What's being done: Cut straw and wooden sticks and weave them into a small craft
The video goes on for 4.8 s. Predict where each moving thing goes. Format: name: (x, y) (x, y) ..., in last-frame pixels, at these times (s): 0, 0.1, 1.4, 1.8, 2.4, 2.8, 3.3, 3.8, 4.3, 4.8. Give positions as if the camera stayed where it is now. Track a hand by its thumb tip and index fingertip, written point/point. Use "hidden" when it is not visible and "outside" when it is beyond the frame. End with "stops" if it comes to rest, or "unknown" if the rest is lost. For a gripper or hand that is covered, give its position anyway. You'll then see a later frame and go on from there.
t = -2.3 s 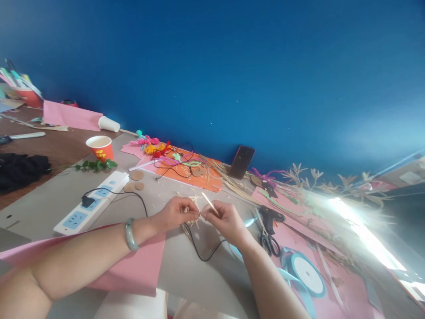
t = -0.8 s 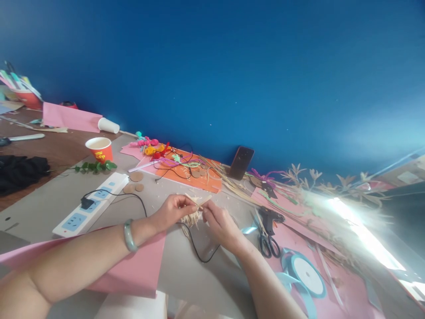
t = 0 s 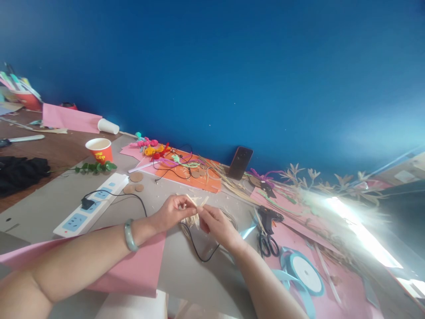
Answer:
thin wooden stick with pink tip: (207, 218) (207, 218) (211, 219) (219, 217) (207, 219) (220, 219) (207, 218) (207, 218) (221, 219) (206, 222)
right hand: (198, 206)/(205, 226) (198, 206)/(205, 226) (201, 204)/(209, 221) (211, 200)/(211, 210) (198, 207)/(205, 219) (213, 198)/(218, 209) (198, 209)/(203, 216) (197, 205)/(205, 216) (215, 196)/(218, 210) (197, 207)/(202, 220)

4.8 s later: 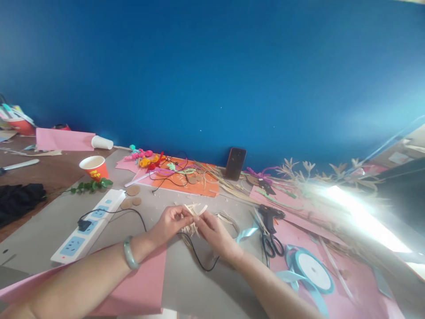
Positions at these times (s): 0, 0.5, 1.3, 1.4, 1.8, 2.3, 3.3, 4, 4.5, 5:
thin wooden stick with pink tip: (205, 230) (217, 236) (229, 219) (228, 219) (215, 221) (213, 231) (213, 232) (236, 234) (246, 223) (229, 211)
short beige straw strip: (199, 214) (197, 217) (194, 207) (194, 206) (204, 203) (205, 211) (206, 211) (207, 213) (200, 218) hidden
left hand: (195, 217)/(193, 222) (194, 218)/(191, 224) (189, 212)/(189, 214) (190, 211)/(190, 214) (199, 209)/(199, 212) (200, 215)/(198, 218) (201, 217)/(199, 222) (201, 220)/(198, 224) (200, 219)/(198, 222) (188, 202)/(188, 201)
right hand: (195, 216)/(201, 228) (201, 210)/(207, 223) (212, 196)/(212, 203) (212, 193)/(213, 203) (206, 211)/(207, 218) (202, 213)/(209, 224) (199, 217)/(206, 227) (219, 207)/(223, 218) (229, 216)/(233, 223) (214, 207)/(211, 208)

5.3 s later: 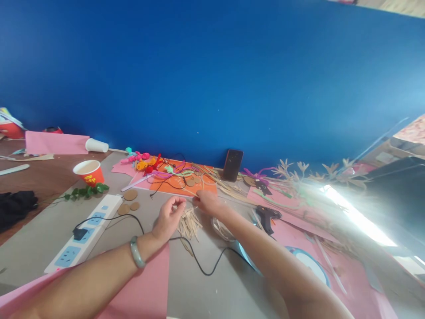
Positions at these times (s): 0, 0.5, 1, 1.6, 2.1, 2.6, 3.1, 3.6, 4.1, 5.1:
thin wooden stick with pink tip: (208, 203) (217, 215) (226, 221) (209, 236) (213, 236) (213, 237) (228, 236) (215, 242) (227, 243) (227, 243)
short beige straw strip: hidden (196, 211) (198, 213) (199, 213) (199, 213) (201, 215) (199, 215) (201, 218) (202, 217) (204, 226)
left hand: (185, 203)/(185, 202) (191, 210)/(191, 210) (195, 214)/(194, 218) (195, 214)/(192, 220) (196, 215)/(195, 220) (198, 218)/(197, 222) (197, 217)/(195, 223) (199, 219)/(197, 226) (199, 219)/(195, 224) (202, 226)/(199, 231)
right hand: (197, 201)/(197, 202) (204, 213)/(204, 217) (210, 207)/(210, 210) (195, 218)/(196, 229) (199, 213)/(202, 232) (198, 215)/(204, 231) (215, 207)/(219, 223) (198, 216)/(206, 234) (214, 211)/(220, 229) (209, 220)/(210, 224)

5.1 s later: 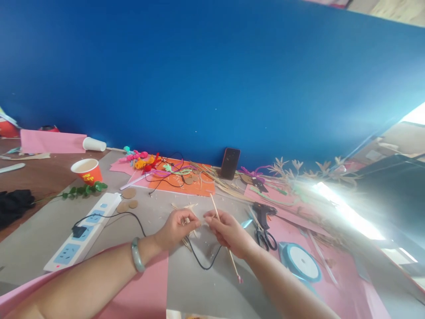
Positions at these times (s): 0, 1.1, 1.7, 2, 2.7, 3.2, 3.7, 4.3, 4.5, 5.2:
thin wooden stick with pink tip: (225, 237) (214, 209) (213, 208) (219, 214) (218, 224) (208, 229) (211, 229) (214, 232) (218, 233) (217, 235)
short beige straw strip: hidden hidden (188, 208) (195, 213) (198, 209) (199, 208) (201, 208) stops
left hand: (201, 222)/(198, 227) (184, 202)/(185, 199) (189, 210)/(191, 204) (193, 213)/(194, 211) (194, 210)/(192, 214) (194, 211)/(192, 216) (196, 213)/(195, 218) stops
right hand: (208, 216)/(209, 220) (203, 207)/(199, 205) (204, 210)/(201, 213) (206, 214)/(206, 216) (207, 212)/(205, 216) (196, 212)/(197, 221) (196, 212)/(199, 221) (201, 210)/(205, 220) (205, 209)/(209, 219) (204, 211)/(209, 219)

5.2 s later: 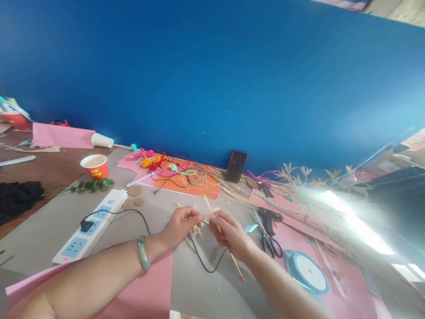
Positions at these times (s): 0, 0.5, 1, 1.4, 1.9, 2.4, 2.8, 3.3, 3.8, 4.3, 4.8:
thin wooden stick with pink tip: (224, 238) (216, 237) (216, 239) (224, 240) (221, 246) (218, 242) (238, 237) (248, 231) (236, 225) (225, 222) (222, 228)
short beige straw strip: (209, 213) (207, 212) (207, 214) (208, 215) (206, 215) (207, 215) (206, 215) (199, 212) hidden hidden hidden
left hand: (202, 216)/(201, 222) (202, 216)/(199, 221) (203, 216)/(200, 222) (203, 217)/(200, 223) (202, 216)/(201, 222) (203, 217)/(201, 223) (202, 216)/(200, 222) (199, 211)/(198, 217) (191, 207)/(191, 205) (188, 208)/(192, 209) (204, 218)/(202, 220)
right hand: (212, 213)/(216, 222) (203, 213)/(205, 224) (203, 215)/(208, 226) (214, 213)/(218, 225) (212, 217)/(215, 227) (206, 214)/(211, 228) (228, 209)/(228, 219) (230, 216)/(234, 223) (223, 220)/(219, 218) (212, 217)/(211, 221) (205, 213)/(208, 217)

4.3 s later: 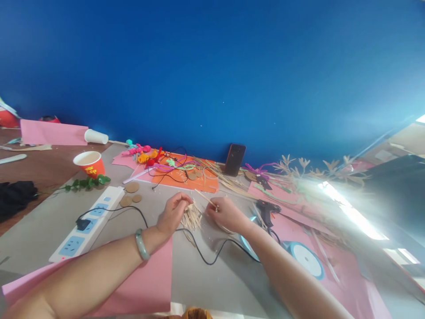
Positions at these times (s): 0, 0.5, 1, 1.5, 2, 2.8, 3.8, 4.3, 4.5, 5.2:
thin wooden stick with pink tip: (224, 215) (221, 222) (219, 232) (217, 232) (222, 237) (219, 236) (217, 237) (227, 239) (216, 240) (228, 237)
left hand: (186, 203)/(190, 204) (202, 213)/(201, 215) stops
right hand: (211, 211)/(209, 215) (203, 208)/(206, 211) (204, 209)/(208, 219) (202, 210)/(207, 225) (211, 207)/(215, 221) (206, 209)/(210, 226) (203, 210)/(209, 228) (212, 210)/(218, 224) (201, 211)/(206, 231) (215, 210)/(221, 223)

